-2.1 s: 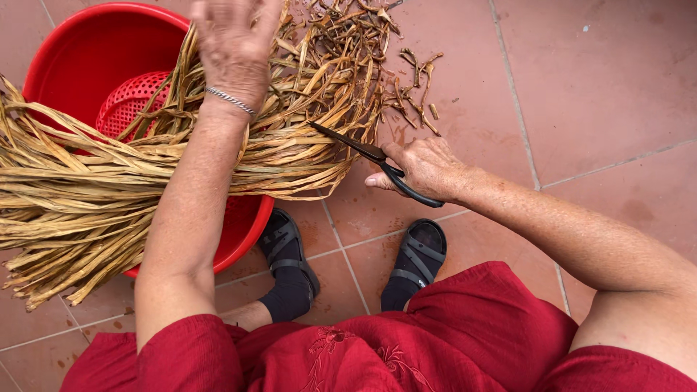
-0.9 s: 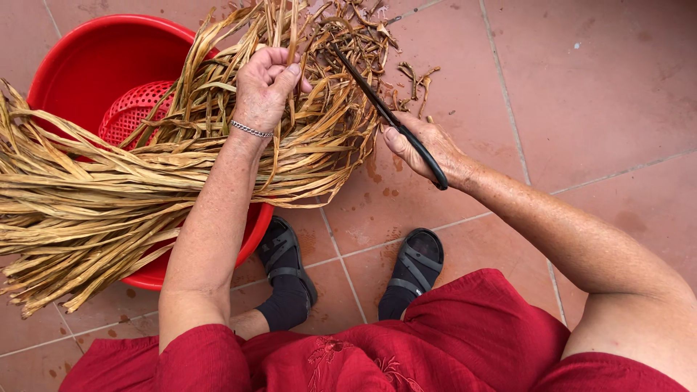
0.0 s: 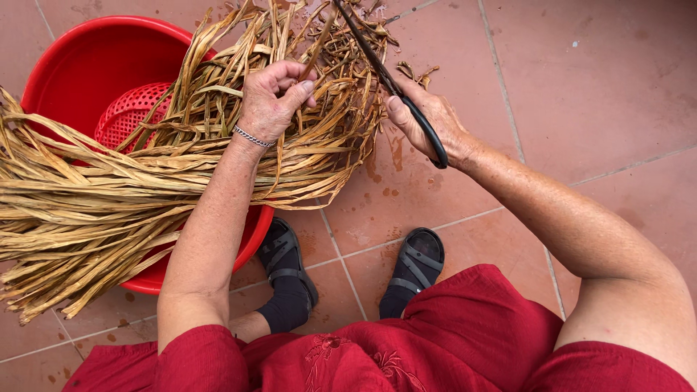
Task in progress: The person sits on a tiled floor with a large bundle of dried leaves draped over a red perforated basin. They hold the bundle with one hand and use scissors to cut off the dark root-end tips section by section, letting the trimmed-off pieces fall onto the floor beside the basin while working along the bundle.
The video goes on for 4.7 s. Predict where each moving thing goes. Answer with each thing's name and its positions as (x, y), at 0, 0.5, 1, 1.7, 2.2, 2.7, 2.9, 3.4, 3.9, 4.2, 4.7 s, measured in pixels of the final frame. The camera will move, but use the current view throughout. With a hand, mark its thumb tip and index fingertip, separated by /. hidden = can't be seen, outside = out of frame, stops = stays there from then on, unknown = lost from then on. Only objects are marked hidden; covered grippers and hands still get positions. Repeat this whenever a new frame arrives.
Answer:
black scissors: (396, 91) (392, 140) (369, 183) (382, 164) (387, 125) (384, 175) (385, 176) (389, 174) (397, 136) (389, 131) (375, 126)
left hand: (309, 84)/(313, 76) (258, 40)/(254, 35) unknown
right hand: (388, 101)/(389, 73) (377, 151)/(386, 135) (363, 206)/(386, 187) (380, 177)/(378, 167) (384, 125)/(379, 138) (380, 200)/(399, 179) (381, 203)/(400, 180) (386, 202)/(395, 173) (397, 172)/(404, 126) (385, 167)/(394, 114) (365, 148)/(390, 122)

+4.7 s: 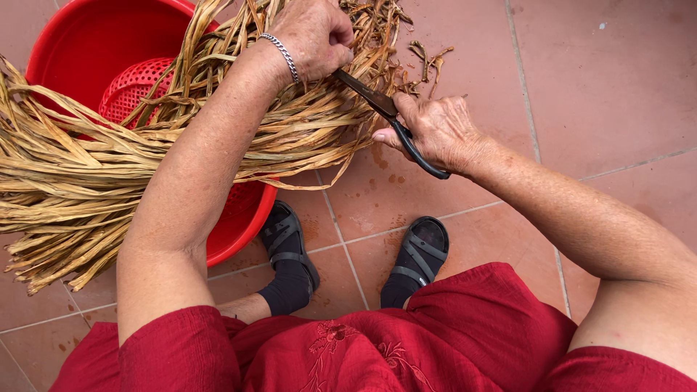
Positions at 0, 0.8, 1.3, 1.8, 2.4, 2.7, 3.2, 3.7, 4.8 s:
black scissors: (390, 113) (436, 114) (433, 104) (422, 82) (410, 118) (407, 124) (397, 121) (395, 119) (377, 119)
bundle of long dried leaves: (169, 150) (184, 153) (186, 149) (188, 150) (184, 149) stops
left hand: (345, 53)/(341, 47) (346, 109)/(319, 84) (335, 71)/(334, 58) (340, 84)/(342, 65) (315, 62)/(314, 42) (314, 60)/(310, 38) (296, 62)/(291, 40) (298, 59)/(267, 18) (316, 89)/(311, 82)
right hand: (378, 137)/(405, 110) (425, 124)/(434, 122) (427, 122)/(422, 103) (422, 94)/(415, 93) (404, 155)/(417, 104) (403, 162)/(418, 110) (389, 145)/(397, 113) (391, 136)/(390, 113) (374, 142)/(380, 113)

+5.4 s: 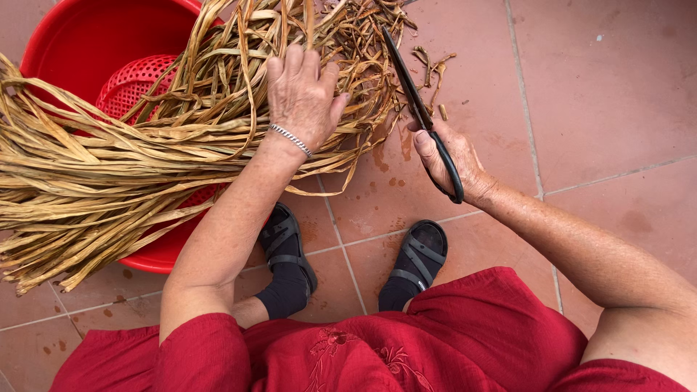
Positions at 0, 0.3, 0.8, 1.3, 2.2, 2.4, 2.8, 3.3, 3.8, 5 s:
black scissors: (423, 118) (422, 130) (402, 132) (418, 127) (396, 130) (401, 137) (390, 163) (373, 168) (373, 153) (423, 134)
left hand: (343, 97)/(330, 69) (342, 102)/(331, 90) (337, 92)/(335, 84) (321, 81)/(315, 68) (321, 84)/(314, 85) (299, 60)/(294, 65) (292, 60)/(288, 58) (278, 59)/(270, 59) (267, 62)/(259, 66) (346, 105)/(342, 94)
right hand: (417, 133)/(416, 126) (416, 145)/(415, 137) (403, 154)/(401, 127) (412, 140)/(411, 137) (389, 140)/(399, 143) (389, 156)/(397, 138) (385, 180)/(384, 161) (384, 169)/(364, 181) (374, 157)/(367, 172) (418, 136)/(416, 157)

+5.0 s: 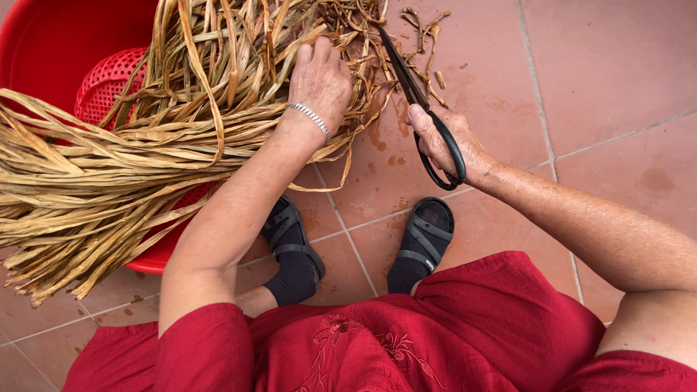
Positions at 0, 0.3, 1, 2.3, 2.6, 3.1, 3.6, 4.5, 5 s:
black scissors: (420, 107) (427, 109) (413, 85) (409, 94) (427, 88) (425, 86) (413, 84) (433, 25) (435, 85)
bundle of long dried leaves: (174, 152) (172, 155) (175, 156) (167, 148) (156, 157) (156, 157) (156, 157) (124, 109) (143, 117)
left hand: (336, 82)/(331, 71) (339, 65)/(338, 64) (343, 54)/(343, 52) (343, 18)/(331, 6) outside/(249, 388) unknown
right hand: (414, 110)/(415, 131) (421, 120)/(420, 130) (413, 112)/(418, 93) (401, 119)/(412, 103) (423, 108)/(425, 99) (421, 105)/(421, 99) (415, 109)/(408, 93) (417, 57)/(428, 20) (423, 112)/(438, 86)

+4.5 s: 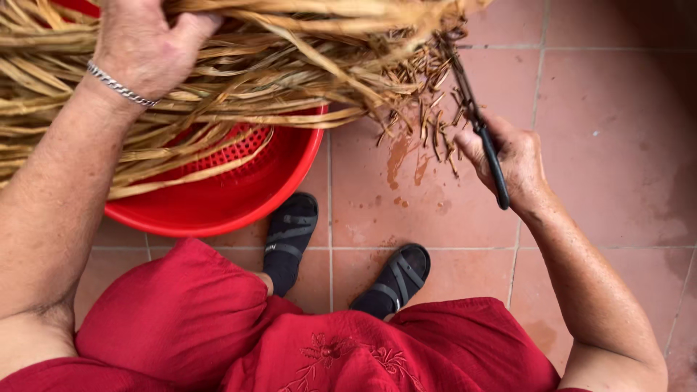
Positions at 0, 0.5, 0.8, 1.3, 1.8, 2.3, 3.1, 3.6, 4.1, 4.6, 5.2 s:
black scissors: (476, 120) (459, 162) (435, 146) (447, 82) (372, 59) (369, 57) (388, 37) (392, 34) (374, 56) (354, 64) (368, 62)
bundle of long dried leaves: (207, 68) (205, 78) (194, 82) (167, 79) (162, 76) (160, 78) (164, 80) (167, 78) (163, 78) stops
left hand: (209, 24)/outside (283, 111)/(269, 19) (348, 66)/(323, 6) outside outside outside outside outside outside outside outside
right hand: (457, 136)/(471, 114) (446, 178)/(457, 163) (418, 167)/(439, 155) (436, 117)/(451, 84) (362, 85)/(375, 55) (351, 85)/(365, 56) (367, 66)/(396, 23) (373, 62)/(384, 34) (351, 90)/(387, 43) (336, 112)/(369, 52) (373, 89)/(356, 64)

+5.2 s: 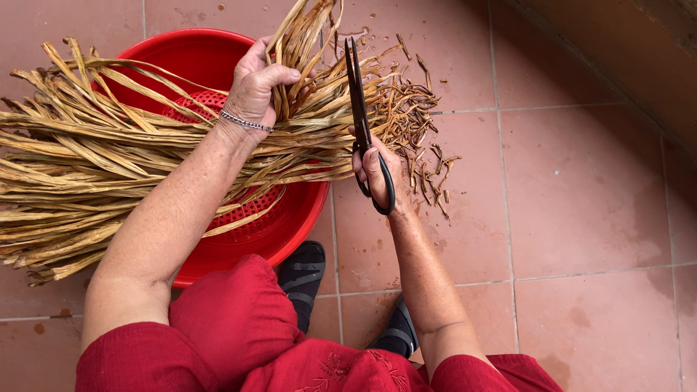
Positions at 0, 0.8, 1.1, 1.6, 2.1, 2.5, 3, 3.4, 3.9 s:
black scissors: (363, 128) (387, 121) (373, 130) (371, 127) (393, 115) (420, 105) (431, 107) (435, 113) (405, 126)
bundle of long dried leaves: (196, 150) (203, 149) (204, 148) (202, 148) (204, 147) (207, 149) (212, 151) (211, 151) (207, 148)
left hand: (292, 74)/(292, 41) (285, 60)/(309, 53) (298, 65)/(311, 64) (306, 71)/(314, 58) (298, 74)/(309, 57) (307, 91)/(321, 78) (305, 90)/(319, 75) (305, 86)/(317, 74) (288, 55)/(302, 47)
right hand: (370, 149)/(352, 131) (383, 147)/(381, 110) (352, 156)/(381, 115) (354, 149)/(365, 125) (403, 146)/(376, 110) (421, 136)/(412, 95) (437, 141)/(421, 96) (434, 132)/(413, 115) (394, 150)/(407, 116)

